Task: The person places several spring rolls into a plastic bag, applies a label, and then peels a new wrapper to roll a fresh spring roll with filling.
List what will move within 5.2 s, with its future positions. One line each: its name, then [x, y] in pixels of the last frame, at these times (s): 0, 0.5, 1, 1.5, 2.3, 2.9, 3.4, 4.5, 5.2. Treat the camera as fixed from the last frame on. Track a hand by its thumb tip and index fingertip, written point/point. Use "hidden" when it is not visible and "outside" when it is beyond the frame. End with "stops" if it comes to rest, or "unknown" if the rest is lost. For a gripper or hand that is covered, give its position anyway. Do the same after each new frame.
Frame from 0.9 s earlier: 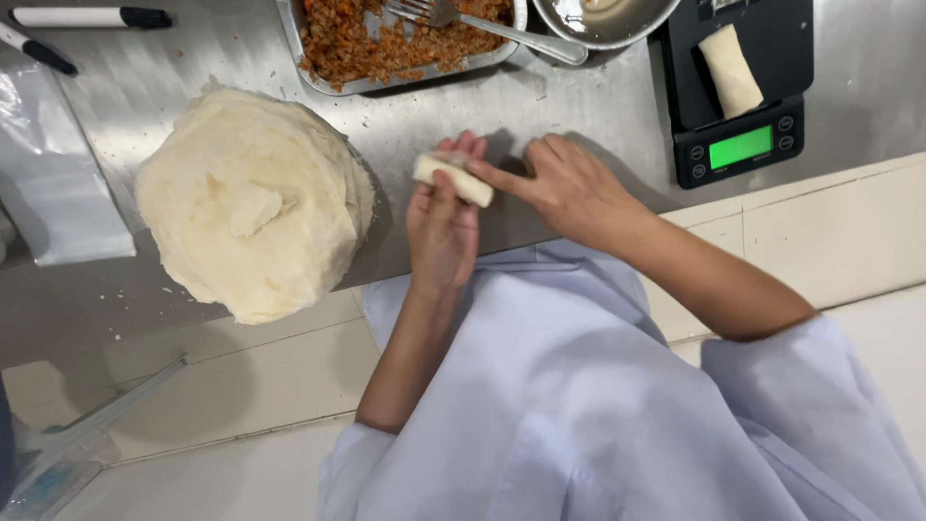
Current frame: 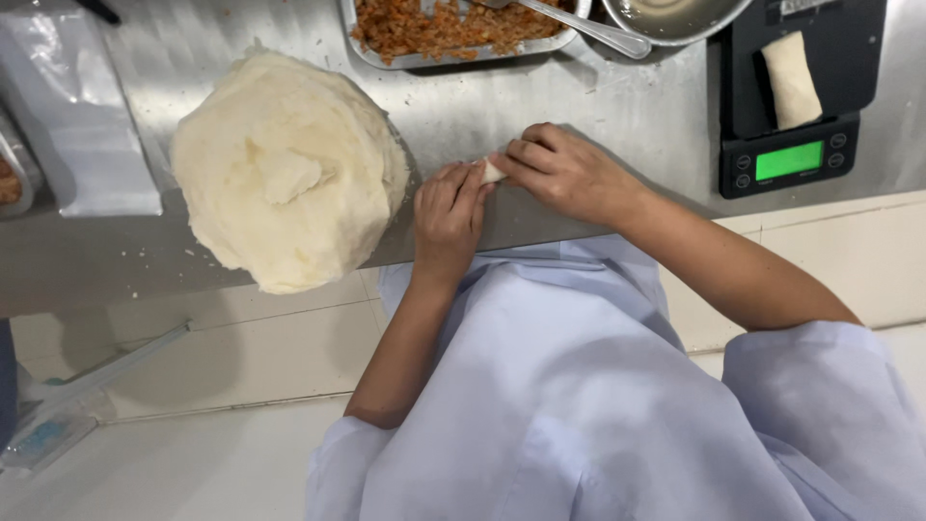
rolled spring roll: [488, 172] [552, 195] [834, 56] [799, 82] stops
thin round spring roll wrapper: [287, 169] [287, 169] [287, 169] [284, 166] [500, 185] [509, 178] [511, 171] stops
left hand: [492, 180]/[483, 160] [524, 201]/[522, 169] [395, 195]/[352, 183] [380, 201]/[346, 188] [429, 231]/[448, 207] [427, 243]/[441, 224] [452, 247]/[438, 220] [480, 252]/[454, 227] [481, 254]/[446, 222]
right hand: [501, 169]/[502, 160] [576, 188]/[555, 185] [839, 85]/[849, 63] [654, 144]/[683, 114] [530, 140]/[538, 139] [558, 238]/[546, 237] [481, 262]/[472, 247] [484, 256]/[479, 250] [483, 253]/[481, 249]

